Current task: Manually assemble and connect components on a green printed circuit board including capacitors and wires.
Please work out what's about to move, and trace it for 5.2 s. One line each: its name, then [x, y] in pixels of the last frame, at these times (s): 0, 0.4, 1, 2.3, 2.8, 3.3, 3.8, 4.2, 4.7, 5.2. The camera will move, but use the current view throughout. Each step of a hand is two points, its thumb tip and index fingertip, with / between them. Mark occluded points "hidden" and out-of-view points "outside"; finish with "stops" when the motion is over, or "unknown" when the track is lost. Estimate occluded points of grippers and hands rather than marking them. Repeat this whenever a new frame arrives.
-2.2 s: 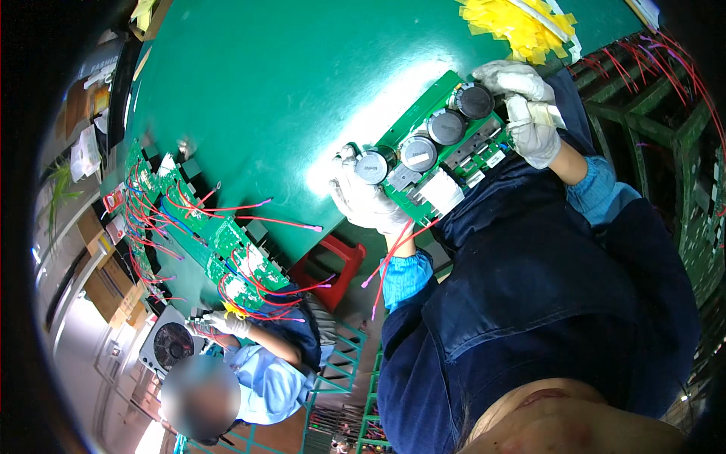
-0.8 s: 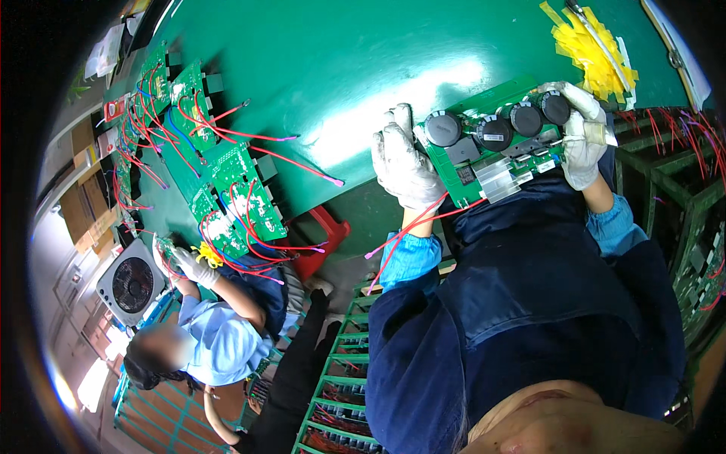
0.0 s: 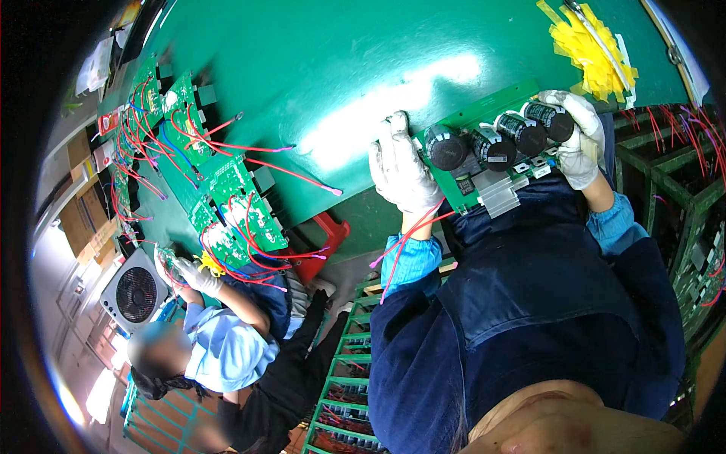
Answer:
left hand: [414, 139]/[398, 118] [410, 143]/[396, 123] [406, 147]/[396, 122] [403, 144]/[392, 121] [412, 142]/[394, 120] [410, 139]/[394, 113] [402, 131]/[395, 111] [405, 134]/[398, 116] [415, 134]/[399, 115] [433, 142]/[406, 119]
right hand: [562, 117]/[554, 95] [562, 129]/[553, 98] [559, 136]/[550, 105] [551, 135]/[546, 105] [561, 119]/[549, 95] [566, 105]/[551, 80] [564, 104]/[552, 81] [562, 109]/[554, 88] [557, 114]/[555, 90] [566, 105]/[555, 79]

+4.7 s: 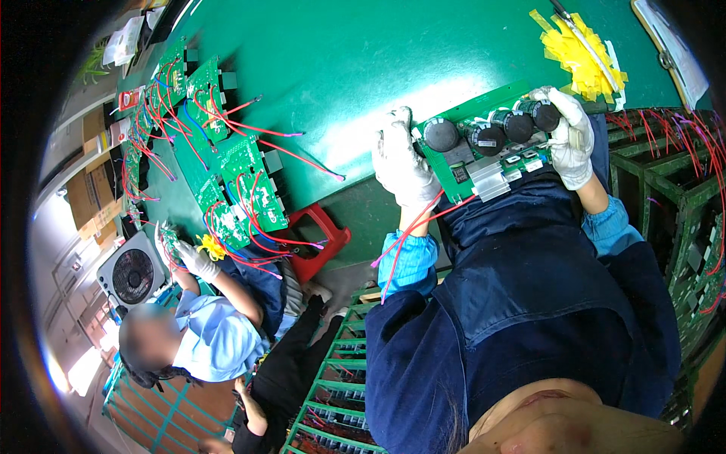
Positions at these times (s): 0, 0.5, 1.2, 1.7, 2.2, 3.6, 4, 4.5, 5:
green circuit board with capacitors and wires: [485, 141] [485, 142] [504, 139] [484, 69] [467, 80] hidden [685, 335] [691, 307] [690, 305]
small pale-handled knife: hidden hidden hidden hidden hidden hidden [702, 345] [712, 303] [701, 222]
left hand: [417, 130]/[403, 111] [433, 137]/[409, 113] [455, 146]/[432, 124] [450, 116]/[442, 94] [435, 116]/[441, 103] [352, 92]/[371, 73] [369, 83]/[389, 71] [349, 86]/[361, 76] [333, 99]/[344, 84]
right hand: [550, 116]/[547, 92] [558, 107]/[547, 82] [576, 97]/[562, 66] [563, 62]/[556, 40] [530, 74]/[501, 62] unknown

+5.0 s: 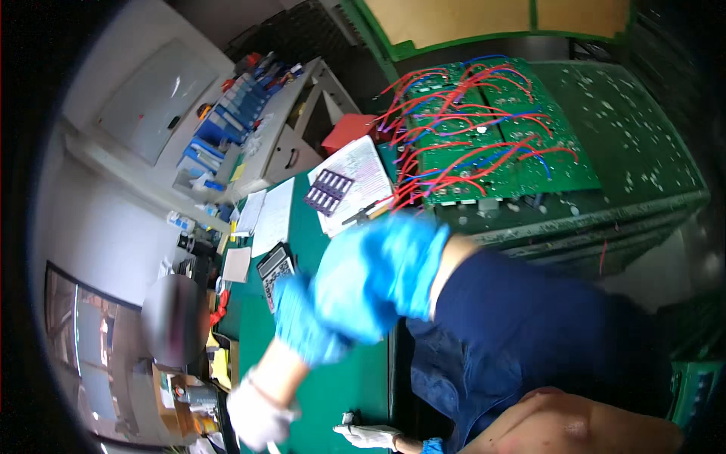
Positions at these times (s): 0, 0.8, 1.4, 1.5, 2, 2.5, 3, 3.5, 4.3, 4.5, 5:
green circuit board with capacitors and wires: outside outside outside outside [307, 401] [330, 388] [346, 388] [353, 380] stops
small pale-handled knife: [425, 246] [288, 379] hidden hidden hidden hidden hidden hidden hidden hidden hidden
left hand: [344, 434]/[345, 424] [354, 428]/[355, 420] outside/[289, 451] [279, 448]/[282, 442] [324, 426]/[336, 430] [333, 424]/[314, 416] [334, 388]/[327, 395] [323, 373]/[324, 373] [323, 369]/[315, 365] stops
right hand: [279, 442]/[270, 437] [293, 388]/[298, 385] [344, 369]/[349, 374] [347, 363]/[351, 368] [353, 337]/[347, 341] [342, 344]/[331, 340] [379, 382]/[376, 375] [364, 366]/[356, 359] [363, 347]/[342, 348] stops

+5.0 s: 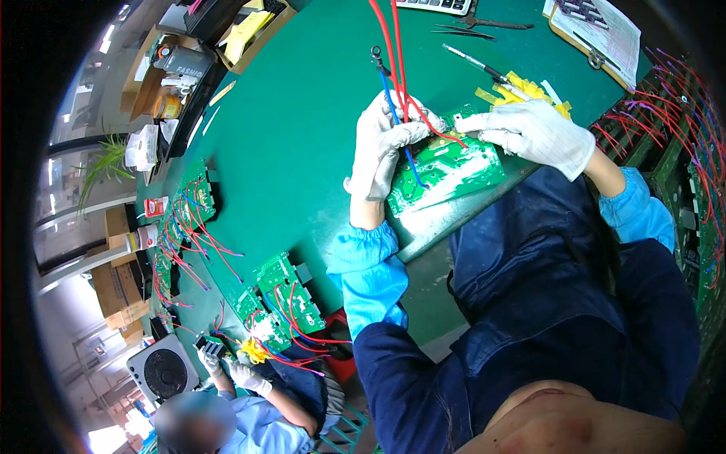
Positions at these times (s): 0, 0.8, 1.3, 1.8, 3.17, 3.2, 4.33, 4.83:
green circuit board with capacitors and wires: [445, 166] [446, 167] [458, 161] [422, 143] [411, 171] [410, 173] [421, 180] [421, 181]
strip of yellow tape: hidden hidden hidden hidden [435, 158] [431, 166] [442, 170] [442, 171]
left hand: [427, 125]/[421, 109] [433, 126]/[426, 110] [466, 146]/[427, 84] [426, 115]/[420, 96] [391, 140]/[405, 123] [391, 143]/[402, 125] [406, 145]/[418, 133] [398, 157]/[409, 142]
right hand: [491, 141]/[468, 125] [486, 109]/[457, 98] [558, 141]/[547, 113] [564, 126]/[568, 93] [472, 168]/[450, 152] [467, 173]/[443, 159] [499, 153]/[475, 137] [490, 158]/[465, 142]

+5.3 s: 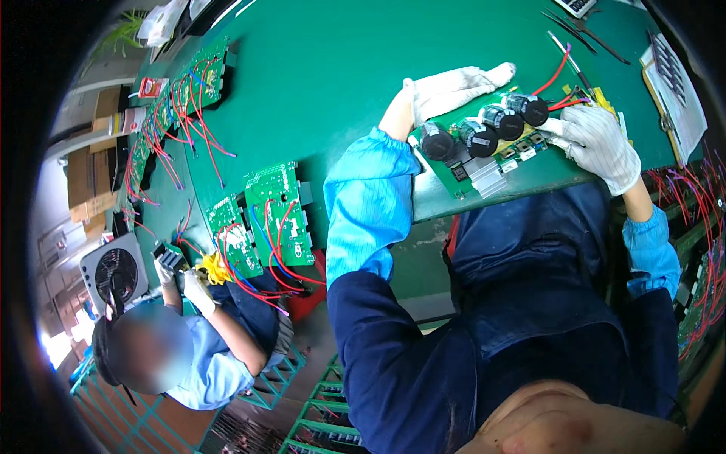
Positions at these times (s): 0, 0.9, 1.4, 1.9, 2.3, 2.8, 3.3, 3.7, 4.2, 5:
green circuit board with capacitors and wires: [482, 142] [493, 139] [498, 140] [505, 131] [492, 134] [479, 142] [489, 142] [488, 142] [491, 149] [482, 170]
small pale-handled knife: hidden [646, 138] [630, 140] [615, 126] [613, 142] [581, 144] [583, 145] [583, 146] [589, 138] hidden
left hand: [457, 89]/[462, 87] [495, 90]/[497, 90] [520, 89]/[512, 79] [519, 68]/[517, 68] [492, 85]/[509, 71] [449, 107]/[465, 90] [487, 95]/[492, 92] [494, 97]/[495, 91] [505, 86]/[509, 91] [436, 88]/[468, 96]
right hand: [557, 142]/[540, 120] [642, 145]/[639, 122] [633, 161]/[639, 140] [620, 155]/[626, 135] [608, 149]/[614, 126] [571, 142]/[562, 130] [571, 143]/[563, 135] [570, 146]/[563, 138] [575, 144]/[576, 132] [517, 132]/[489, 121]

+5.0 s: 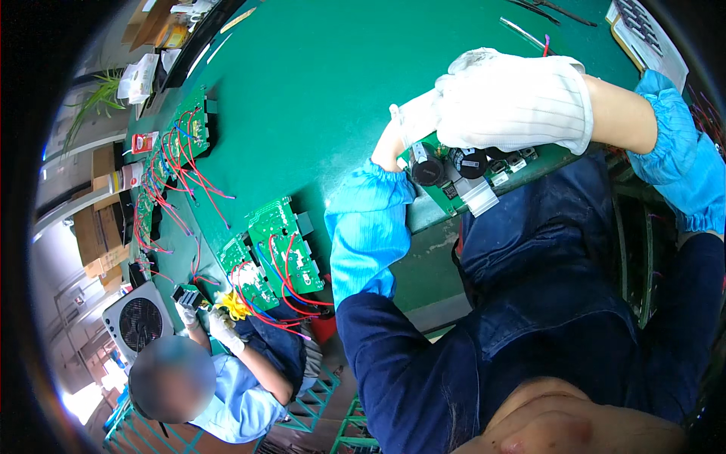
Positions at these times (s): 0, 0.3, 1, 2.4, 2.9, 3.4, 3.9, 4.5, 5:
green circuit board with capacitors and wires: [467, 170] [468, 170] [467, 171] [470, 151] [476, 145] stops
small pale-handled knife: hidden hidden hidden [537, 148] [536, 171] [519, 207] [532, 195] [530, 175] [507, 155]
left hand: [402, 100]/[436, 100] [446, 114]/[455, 95] [449, 105]/[459, 89] [474, 102]/[496, 91] [466, 106]/[476, 94] [462, 108]/[473, 93] [457, 100]/[475, 96] [459, 104]/[471, 105] [459, 105]/[472, 102]
right hand: [483, 130]/[452, 127] [478, 135]/[467, 130] [482, 137]/[449, 134] [553, 160]/[551, 138] [551, 185]/[552, 160] [532, 218]/[532, 201] [545, 205]/[544, 189] [547, 190]/[549, 172] [542, 164]/[540, 154]

